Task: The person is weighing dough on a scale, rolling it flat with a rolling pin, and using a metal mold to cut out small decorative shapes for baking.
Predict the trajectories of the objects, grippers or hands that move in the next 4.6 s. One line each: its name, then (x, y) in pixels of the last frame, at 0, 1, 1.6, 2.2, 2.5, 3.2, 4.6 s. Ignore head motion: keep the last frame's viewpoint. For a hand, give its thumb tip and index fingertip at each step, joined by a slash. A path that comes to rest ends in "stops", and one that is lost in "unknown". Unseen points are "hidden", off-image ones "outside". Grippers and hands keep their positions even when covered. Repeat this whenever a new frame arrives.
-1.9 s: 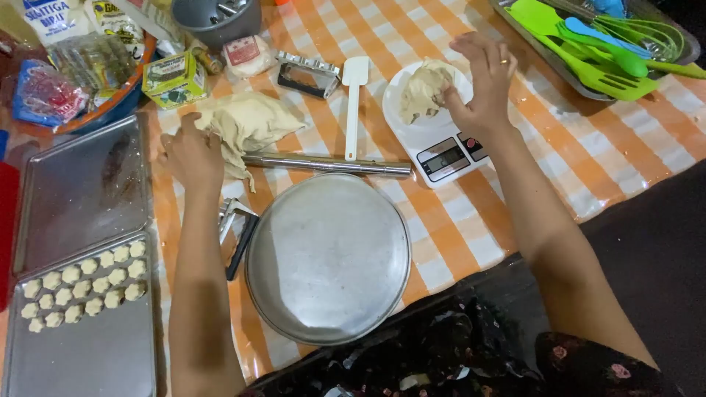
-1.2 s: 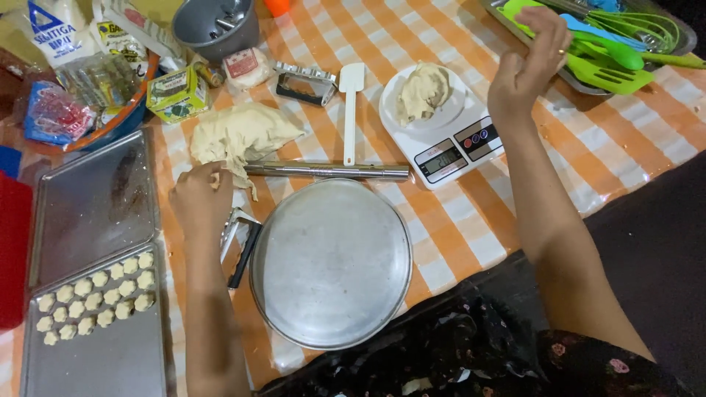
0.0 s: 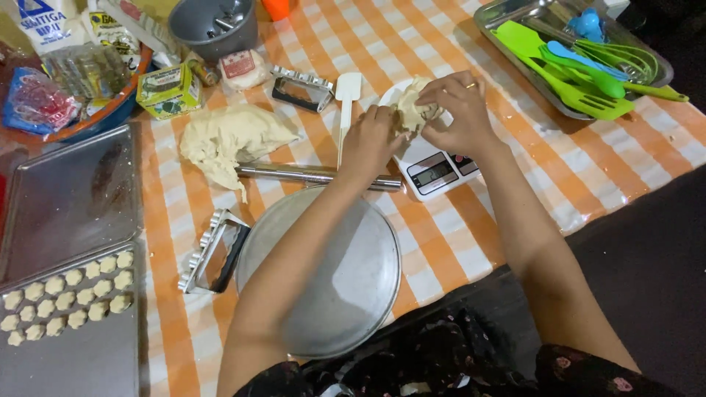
small portion of pale dough: (417, 106) (418, 103) (422, 101) (425, 100) (425, 100) (428, 93) (461, 78)
left hand: (406, 136)/(391, 120) (424, 190)/(427, 186) (179, 135)/(164, 109) (198, 165)/(199, 168) (202, 164)/(203, 165) (220, 177)/(213, 155) (214, 171)/(217, 169)
right hand: (423, 120)/(417, 107) (414, 123)/(407, 115) (432, 104)/(438, 67) (485, 64)/(488, 46) (548, 50)/(552, 37) (403, 112)/(446, 46) (488, 57)/(456, 61)

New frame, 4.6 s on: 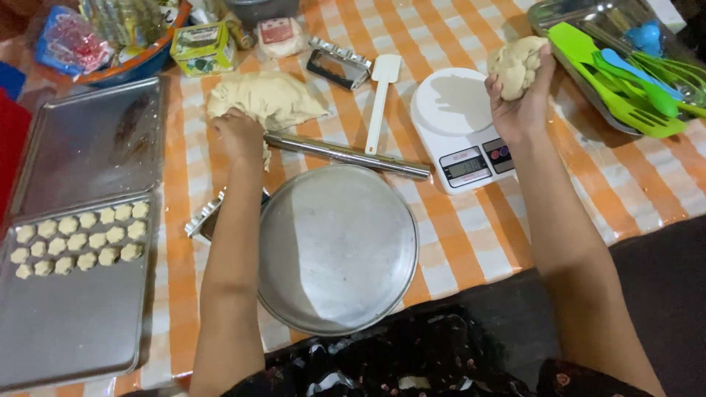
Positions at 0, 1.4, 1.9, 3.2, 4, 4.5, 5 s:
small portion of pale dough: (516, 66) (288, 260) (300, 251) (290, 214) (279, 185) stops
steel rolling pin: (347, 156) (347, 156) (347, 156) (347, 156) (341, 149) (348, 153) (340, 128)
round metal pan: (336, 250) (336, 250) (336, 250) (336, 250) (336, 250) (336, 250) (321, 241)
left hand: (234, 135)/(238, 134) (327, 264)/(315, 210) (325, 268)/(308, 193) (328, 262)/(314, 212) (301, 221)/(298, 180) (306, 262)/(302, 190) (283, 325)/(293, 208)
right hand: (547, 48)/(507, 51) (338, 250)/(318, 221) (362, 256)/(332, 200) (348, 271)/(318, 212) (375, 170)/(374, 147) (396, 172)/(401, 159) (410, 157)/(412, 153)

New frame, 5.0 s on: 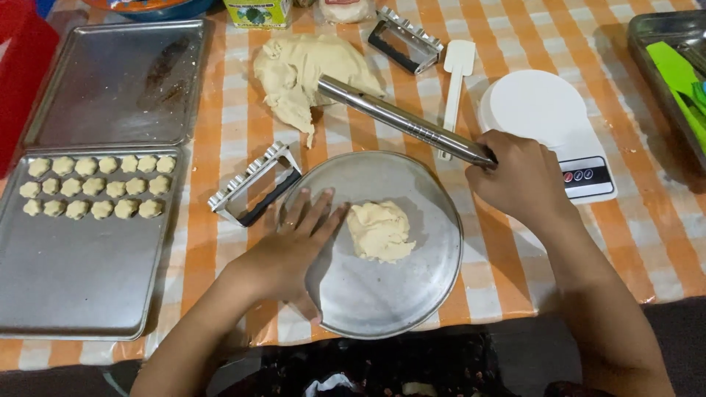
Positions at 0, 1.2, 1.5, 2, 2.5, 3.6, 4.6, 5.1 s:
steel rolling pin: (407, 121) (396, 135) (385, 151) (390, 162) (382, 187) (388, 205) (396, 235) (392, 254)
round metal pan: (368, 244) (382, 200) (375, 218) stops
left hand: (316, 328)/(345, 202) (309, 172)/(301, 163) (337, 169)/(327, 150) (340, 144)/(339, 131) (359, 248)/(337, 166) (338, 210)/(311, 210) (369, 311)/(324, 238) (375, 311)/(331, 258)
right hand: (485, 169)/(486, 165) (473, 169)/(470, 163) (464, 176)/(459, 166) (444, 181)/(446, 156) (417, 258)/(425, 175) (449, 200)/(467, 201) (428, 293)/(467, 220) (433, 289)/(471, 245)

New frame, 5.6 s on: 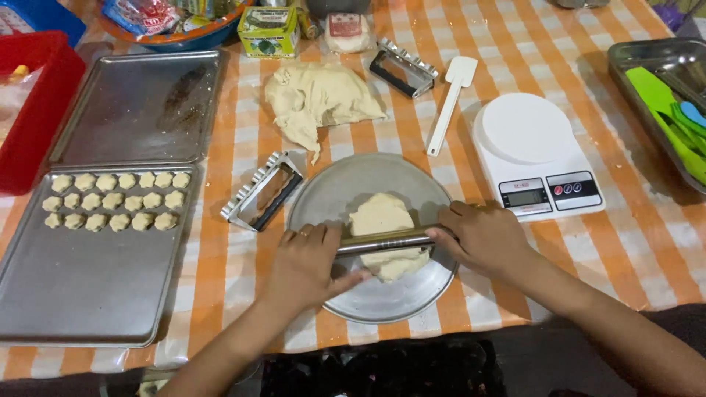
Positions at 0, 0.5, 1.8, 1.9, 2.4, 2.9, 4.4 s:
steel rolling pin: (388, 240) (383, 205) (376, 165) (377, 164) (378, 170) (382, 207) (376, 157)
left hand: (368, 276)/(334, 236) (350, 189)/(333, 177) (315, 110)/(313, 119) (317, 108)/(313, 117) (330, 130)/(325, 116) (350, 219)/(334, 181) (308, 105)/(309, 93)
right hand: (430, 230)/(448, 231) (412, 186)/(423, 178) (422, 98)/(438, 117) (421, 95)/(436, 115) (420, 108)/(433, 122) (418, 220)/(420, 183) (405, 87)/(416, 84)

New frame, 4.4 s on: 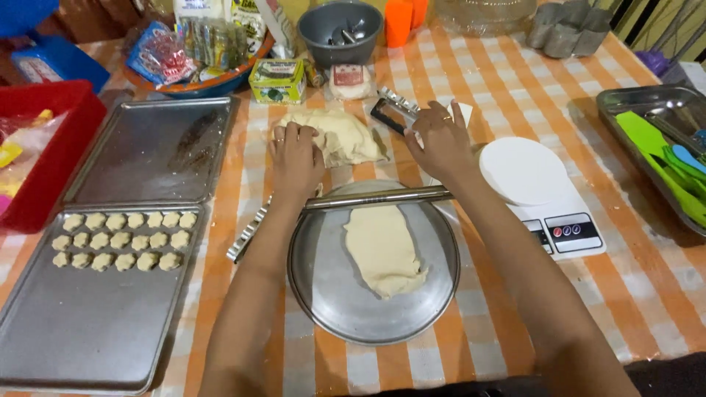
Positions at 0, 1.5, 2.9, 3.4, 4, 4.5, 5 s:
steel rolling pin: (378, 197) (381, 239) (382, 276) (384, 296) (398, 306) (395, 305) (385, 263)
left hand: (313, 150)/(314, 139) (359, 229)/(338, 195) (375, 311)/(339, 261) (352, 321)/(337, 280) (356, 318)/(338, 304) (340, 296)/(342, 287) (363, 260)/(340, 199)
right hand: (405, 133)/(415, 130) (408, 235)/(412, 197) (430, 279)/(428, 262) (429, 329)/(436, 270) (437, 325)/(440, 289) (433, 331)/(435, 287) (410, 260)/(403, 208)

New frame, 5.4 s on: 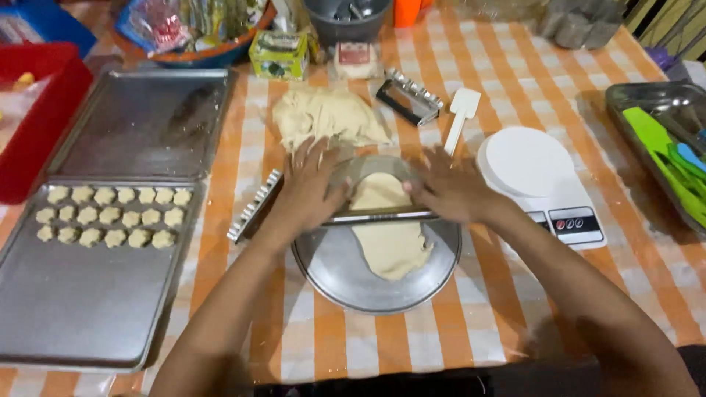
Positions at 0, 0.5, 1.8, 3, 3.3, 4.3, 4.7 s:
steel rolling pin: (381, 216) (371, 194) (386, 240) (371, 198) (365, 201) (395, 237) (403, 238)
left hand: (349, 182)/(340, 150) (318, 130)/(321, 126) (353, 230)/(336, 194) (339, 140)/(323, 119) (328, 149)/(321, 128) (349, 267)/(367, 241) (369, 279)/(377, 262)
right hand: (409, 186)/(408, 160) (422, 128)/(426, 126) (408, 252)/(420, 212) (407, 138)/(418, 127) (408, 129)/(417, 125) (424, 191)/(415, 176) (419, 189)/(414, 176)

